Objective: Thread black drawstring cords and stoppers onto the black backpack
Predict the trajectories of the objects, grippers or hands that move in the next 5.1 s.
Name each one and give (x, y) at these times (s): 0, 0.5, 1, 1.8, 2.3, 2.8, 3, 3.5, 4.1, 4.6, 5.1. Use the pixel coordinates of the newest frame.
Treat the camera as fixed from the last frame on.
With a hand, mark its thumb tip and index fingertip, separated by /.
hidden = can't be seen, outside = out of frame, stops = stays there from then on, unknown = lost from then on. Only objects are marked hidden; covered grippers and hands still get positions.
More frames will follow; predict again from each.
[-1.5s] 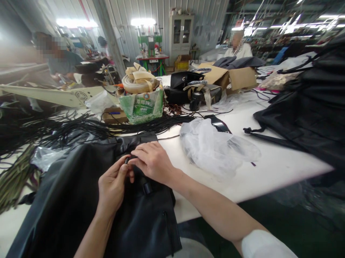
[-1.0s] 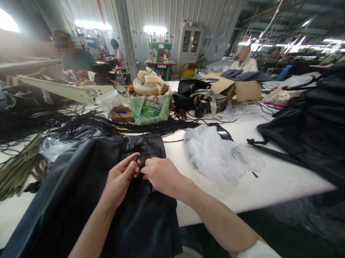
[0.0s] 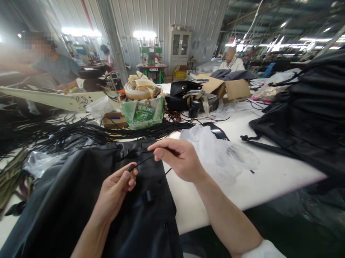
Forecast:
black drawstring cord: (146, 159) (134, 169) (133, 169) (132, 169) (133, 170) (133, 171) (133, 171) (135, 170) stops
right hand: (154, 151)/(148, 149) (135, 170)/(135, 170) (135, 170)/(136, 172) (134, 171)/(137, 173) (134, 172)/(138, 174) (133, 173)/(137, 174) (132, 173)/(137, 174) (137, 175)/(140, 177) (138, 174)/(138, 175) stops

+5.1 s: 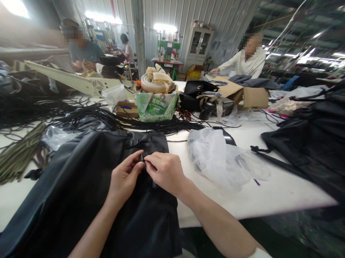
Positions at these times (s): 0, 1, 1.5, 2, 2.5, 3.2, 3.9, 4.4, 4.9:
black drawstring cord: (146, 160) (146, 158) (147, 158) (147, 160) (149, 161) (145, 163) (141, 168) (130, 166) (112, 163)
black cord stopper: (142, 158) (141, 158) (142, 159) (143, 161) (143, 161) (142, 163) (142, 168) (141, 164) (141, 162)
left hand: (142, 161)/(141, 151) (143, 160)/(144, 161) (144, 164)/(145, 155) (143, 165)/(146, 158) (143, 165)/(145, 157) (141, 160)/(140, 172) (137, 166)/(136, 178) (121, 164)/(124, 170) (80, 158)/(83, 170)
right hand: (147, 162)/(146, 164) (148, 156)/(143, 155) (148, 159)/(146, 159) (148, 161)/(146, 163) (147, 161)/(145, 162) (145, 161)/(142, 161) (138, 178)/(133, 162) (135, 174)/(134, 161) (135, 171)/(136, 161)

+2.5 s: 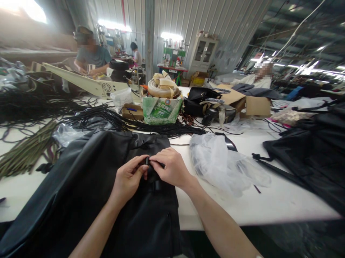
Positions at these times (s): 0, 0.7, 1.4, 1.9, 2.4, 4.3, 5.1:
black drawstring cord: (153, 161) (149, 163) (145, 168) (137, 165) (120, 161) (128, 156) (109, 172)
black cord stopper: (147, 161) (146, 163) (146, 168) (147, 163) (146, 162) (159, 157) (159, 157)
left hand: (147, 165)/(149, 158) (145, 160)/(143, 172) (142, 165)/(140, 177) (129, 162)/(131, 168) (93, 154)/(94, 165) unknown
right hand: (151, 162)/(149, 163) (149, 161)/(146, 162) (142, 178)/(139, 161) (140, 173)/(140, 160) (140, 170)/(141, 161) (166, 142)/(162, 141) (161, 152)/(152, 150)

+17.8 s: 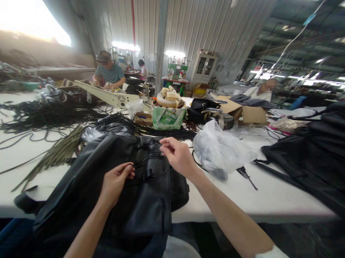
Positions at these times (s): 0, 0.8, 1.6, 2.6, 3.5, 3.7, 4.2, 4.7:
black drawstring cord: (144, 159) (137, 162) (159, 144) (145, 146) (140, 148) stops
small cord end cap: (161, 145) (118, 150) (128, 145) (134, 146) (136, 146) stops
left hand: (134, 165)/(133, 164) (119, 146)/(120, 147) (129, 144)/(130, 142) (135, 145)/(136, 146) (139, 147)/(138, 147) stops
right hand: (162, 147)/(159, 143) (137, 164)/(137, 166) (159, 136)/(161, 136) (145, 147)/(146, 148) (136, 152)/(137, 152) (142, 148)/(138, 149) stops

